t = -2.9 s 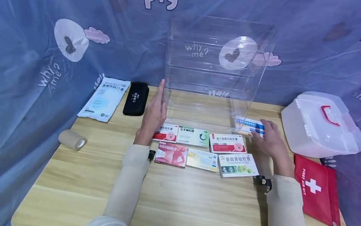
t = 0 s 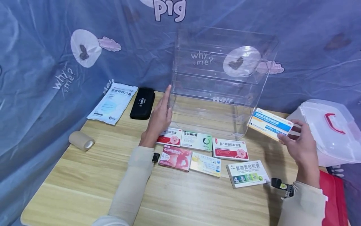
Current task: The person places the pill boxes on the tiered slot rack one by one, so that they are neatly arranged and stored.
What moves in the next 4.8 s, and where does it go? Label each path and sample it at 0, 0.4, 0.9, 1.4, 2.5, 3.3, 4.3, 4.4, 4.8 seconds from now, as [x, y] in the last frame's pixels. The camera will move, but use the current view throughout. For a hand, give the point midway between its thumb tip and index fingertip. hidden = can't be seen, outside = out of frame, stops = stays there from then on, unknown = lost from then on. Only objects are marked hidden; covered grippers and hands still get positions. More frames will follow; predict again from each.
blue, white and orange pill box: [271, 124] [281, 117] [287, 108] [278, 79] [239, 33] [207, 36] [200, 36] stops
right hand: [293, 129] [305, 123] [314, 116] [309, 84] [264, 26] [232, 32] [224, 37] [224, 37] [228, 38]

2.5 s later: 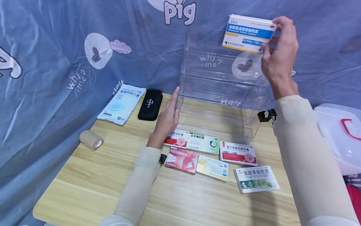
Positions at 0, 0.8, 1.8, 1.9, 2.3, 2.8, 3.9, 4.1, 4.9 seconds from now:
blue, white and orange pill box: [249, 35] [215, 38] [209, 38] stops
right hand: [275, 28] [241, 34] [233, 39] [233, 39] [237, 40] [245, 55] [244, 127] [245, 137] [247, 153]

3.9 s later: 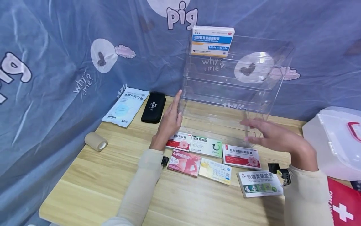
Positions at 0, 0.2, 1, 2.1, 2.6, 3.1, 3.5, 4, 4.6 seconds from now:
large red and white pill box: [241, 157] [241, 157] [242, 157] [240, 161] [240, 162] [240, 163] [240, 163] [236, 163] [235, 156]
white pill box with green picture strip: [261, 183] [261, 183] [261, 183] [258, 193] [260, 195] stops
right hand: [247, 131] [248, 141] [251, 158] [252, 161] [253, 162] [254, 161] [253, 164] [254, 162] [253, 153]

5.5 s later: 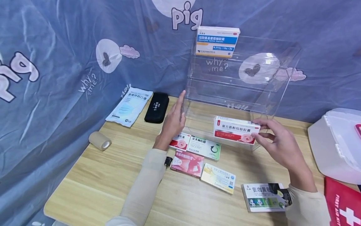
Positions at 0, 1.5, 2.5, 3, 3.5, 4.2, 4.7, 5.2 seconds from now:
large red and white pill box: [236, 131] [273, 51] [268, 37] [268, 35] [259, 46] stops
right hand: [259, 131] [302, 53] [301, 26] [299, 18] [290, 33] [294, 38] [291, 43] [284, 62]

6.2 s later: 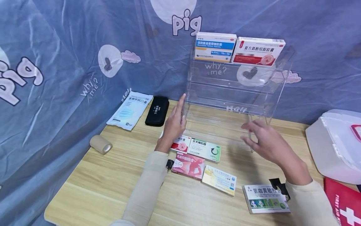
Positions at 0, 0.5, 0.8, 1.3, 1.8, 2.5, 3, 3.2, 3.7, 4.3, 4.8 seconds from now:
yellow and white pill box: [219, 180] [219, 180] [219, 180] [218, 181] [218, 181] [218, 184] [217, 185] [213, 183] [217, 156] [241, 108] [250, 77]
right hand: [247, 133] [233, 161] [227, 175] [223, 183] [227, 185] [227, 187] [229, 181] [226, 178] [233, 151] [261, 106] [274, 80]

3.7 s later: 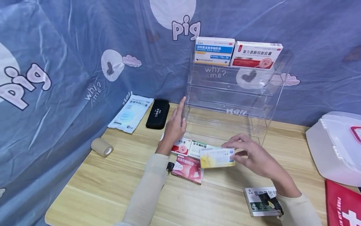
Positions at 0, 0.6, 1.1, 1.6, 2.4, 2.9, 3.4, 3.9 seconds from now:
yellow and white pill box: [217, 158] [240, 110] [248, 80] [250, 71] [214, 77] [207, 76] stops
right hand: [232, 153] [260, 108] [272, 82] [273, 72] [235, 75] [226, 76] [228, 79] [228, 99]

